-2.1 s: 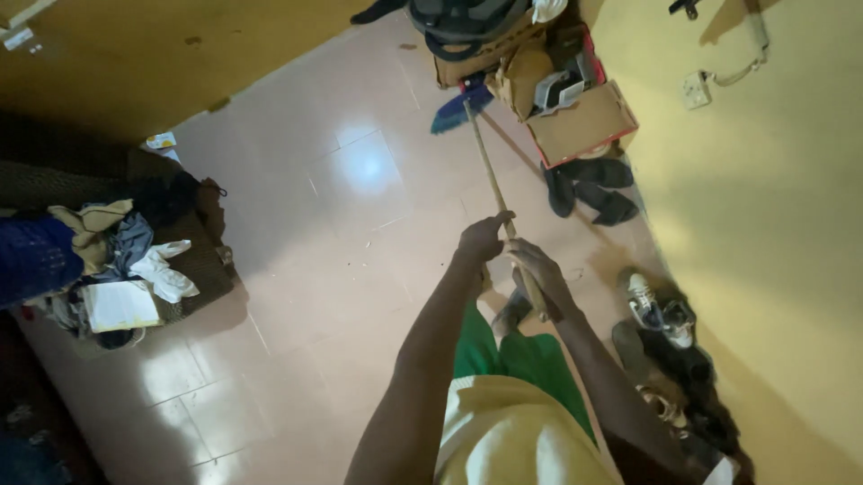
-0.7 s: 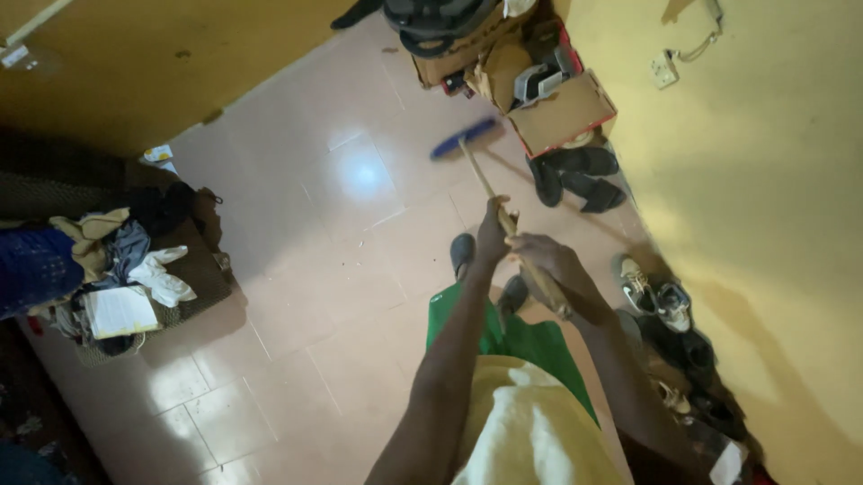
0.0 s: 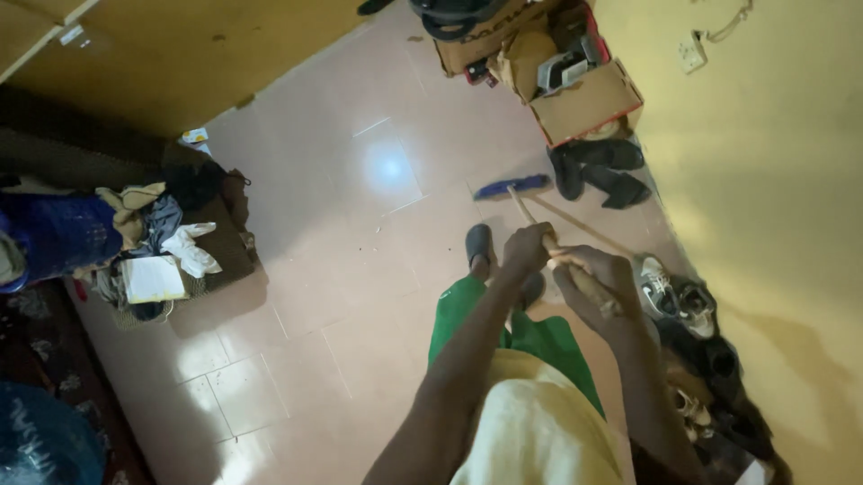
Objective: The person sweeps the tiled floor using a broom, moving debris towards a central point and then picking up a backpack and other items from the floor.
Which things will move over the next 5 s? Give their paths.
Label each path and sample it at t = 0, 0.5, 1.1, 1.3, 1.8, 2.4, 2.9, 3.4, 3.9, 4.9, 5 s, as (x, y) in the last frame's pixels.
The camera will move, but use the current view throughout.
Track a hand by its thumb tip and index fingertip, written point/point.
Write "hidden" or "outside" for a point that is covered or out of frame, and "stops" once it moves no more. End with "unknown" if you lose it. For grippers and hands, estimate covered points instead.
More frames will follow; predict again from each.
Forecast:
blue broom with wooden handle: (530, 220) (425, 134) (396, 144) (404, 164) (326, 25) (356, 79) (353, 103) (410, 151) (493, 210) (537, 283) (532, 286)
left hand: (548, 247)/(551, 235) (456, 157)/(449, 144) (423, 167)/(425, 153) (441, 183)/(442, 177) (391, 70)/(371, 50) (415, 102)/(405, 89) (413, 121)/(407, 112) (457, 175)/(451, 169) (535, 224)/(530, 217) (556, 291)/(554, 263) (554, 294)/(556, 271)
right hand: (557, 266)/(554, 254) (438, 199)/(439, 191) (389, 154)/(402, 168) (389, 138)/(399, 163) (326, 63)/(324, 61) (341, 62)/(350, 80) (327, 91)/(345, 113) (400, 175)/(416, 190) (536, 216)/(542, 247) (566, 339)/(578, 354) (555, 346)/(573, 378)

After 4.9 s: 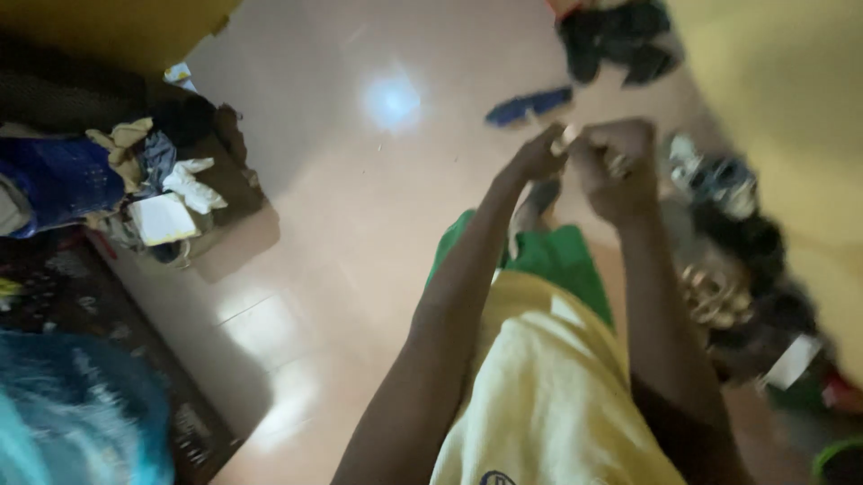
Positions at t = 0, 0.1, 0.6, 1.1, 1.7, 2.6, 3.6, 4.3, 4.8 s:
blue broom with wooden handle: (542, 127) (537, 131) (521, 216) (610, 266) (693, 300) (700, 318) (617, 229) (763, 163) (712, 182)
left hand: (570, 156)/(566, 124) (568, 159)/(569, 133) (545, 222)/(547, 204) (608, 255)/(623, 232) (670, 277)/(673, 240) (685, 294)/(695, 270) (624, 232)/(626, 227) (760, 221)/(747, 206) (706, 240)/(708, 228)
right hand: (570, 138)/(587, 160) (559, 153)/(584, 193) (510, 293)/(511, 319) (610, 320)/(604, 326) (738, 392)/(724, 383) (795, 411)/(772, 408) (730, 341)/(704, 321) (825, 259)/(801, 252) (825, 278)/(787, 292)

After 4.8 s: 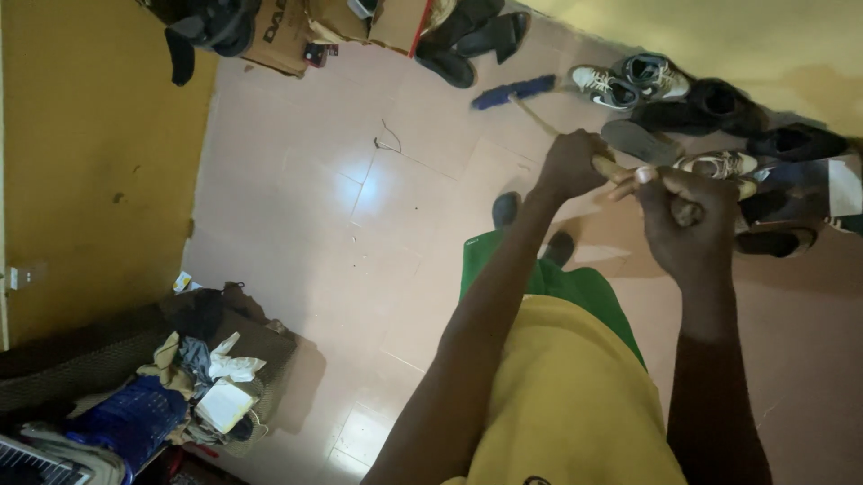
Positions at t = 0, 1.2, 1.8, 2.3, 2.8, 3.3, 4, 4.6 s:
blue broom with wooden handle: (552, 132) (455, 136) (488, 214) (471, 276) (419, 326) (286, 325) (301, 369) (310, 393)
left hand: (607, 167)/(604, 157) (510, 143)/(495, 143) (508, 201)/(503, 193) (511, 256)/(503, 250) (472, 270)/(464, 268) (344, 280)/(337, 278) (343, 310)/(336, 307) (350, 360)/(335, 353)
right hand: (641, 170)/(634, 194) (494, 180)/(500, 199) (483, 257)/(500, 271) (509, 332)/(531, 334) (434, 410)/(456, 407) (281, 374)/(310, 373) (239, 462)/(272, 453) (316, 428)/(326, 421)

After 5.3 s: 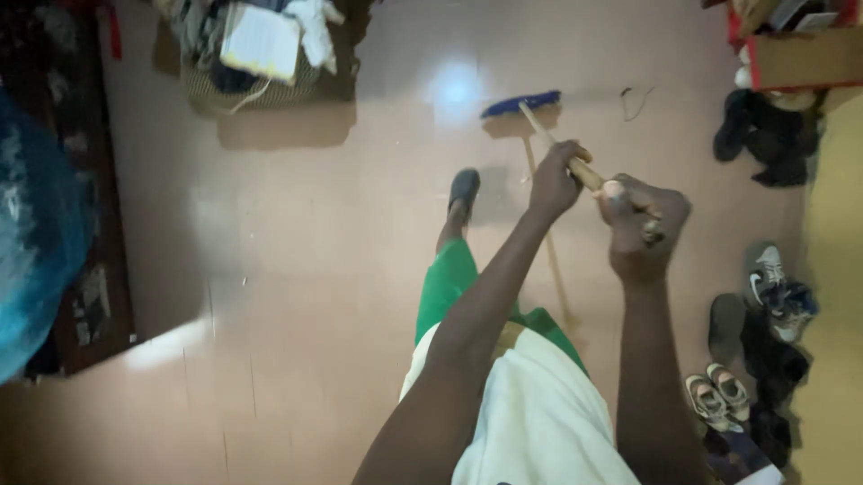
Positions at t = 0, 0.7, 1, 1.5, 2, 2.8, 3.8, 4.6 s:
blue broom with wooden handle: (553, 143) outside outside outside (367, 1) (321, 48) (270, 115) (235, 175)
left hand: (580, 171)/(585, 156) (554, 35)/(560, 20) (526, 70)/(531, 60) outside (405, 46)/(412, 54) (369, 76)/(378, 79) (331, 127)/(336, 125) (323, 196)/(316, 187)
right hand: (611, 187)/(611, 216) outside outside outside outside (300, 53)/(306, 58) (215, 147)/(222, 146) (178, 219)/(174, 209)

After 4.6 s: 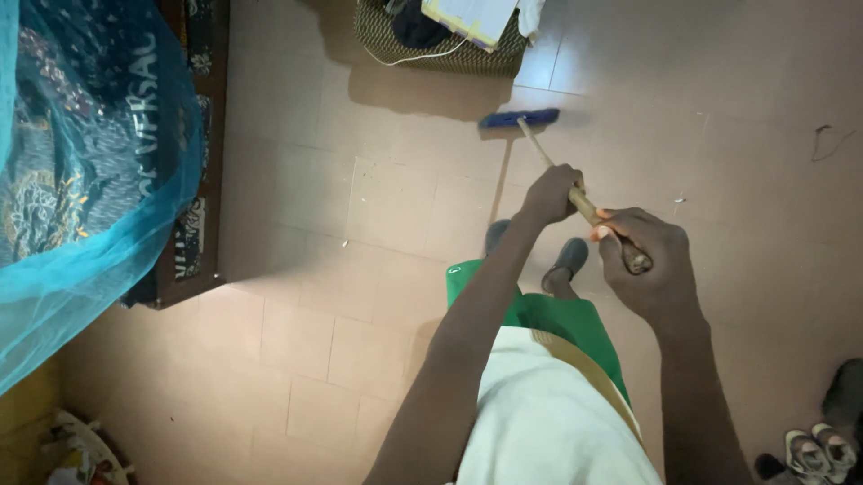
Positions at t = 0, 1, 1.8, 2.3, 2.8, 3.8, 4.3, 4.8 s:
blue broom with wooden handle: (553, 167) (598, 88) (570, 111) (500, 158) (408, 137) (559, 172) (587, 122) (576, 208)
left hand: (584, 198)/(580, 188) (605, 135)/(610, 125) (581, 152)/(583, 138) (510, 167)/(502, 156) (417, 145)/(432, 150) (568, 196)/(567, 182) (589, 148)/(586, 153) (573, 223)/(570, 213)
right hand: (610, 237)/(600, 222) (649, 133)/(636, 130) (625, 161)/(609, 159) (549, 217)/(540, 209) (451, 192)/(437, 174) (614, 244)/(601, 220) (581, 193)/(588, 175) (631, 252)/(627, 254)

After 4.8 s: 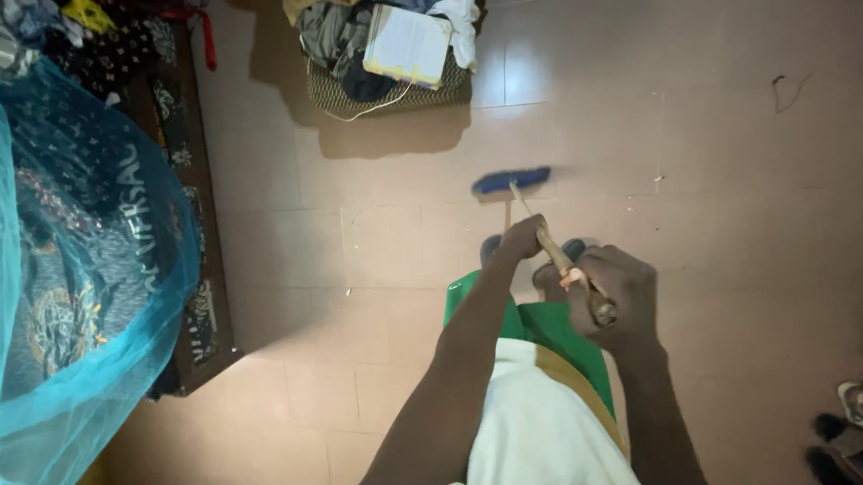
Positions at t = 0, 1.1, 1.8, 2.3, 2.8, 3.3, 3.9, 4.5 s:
blue broom with wooden handle: (538, 228) (665, 297) (784, 258) (748, 319) (835, 248) (784, 321) outside outside
left hand: (550, 234)/(545, 225) (651, 301)/(651, 291) (758, 299)/(758, 275) (711, 318)/(716, 310) (790, 285)/(793, 267) (732, 323)/(738, 313) outside outside
right hand: (572, 275)/(569, 277) (799, 380)/(810, 407) (822, 330)/(816, 336) outside outside outside outside outside

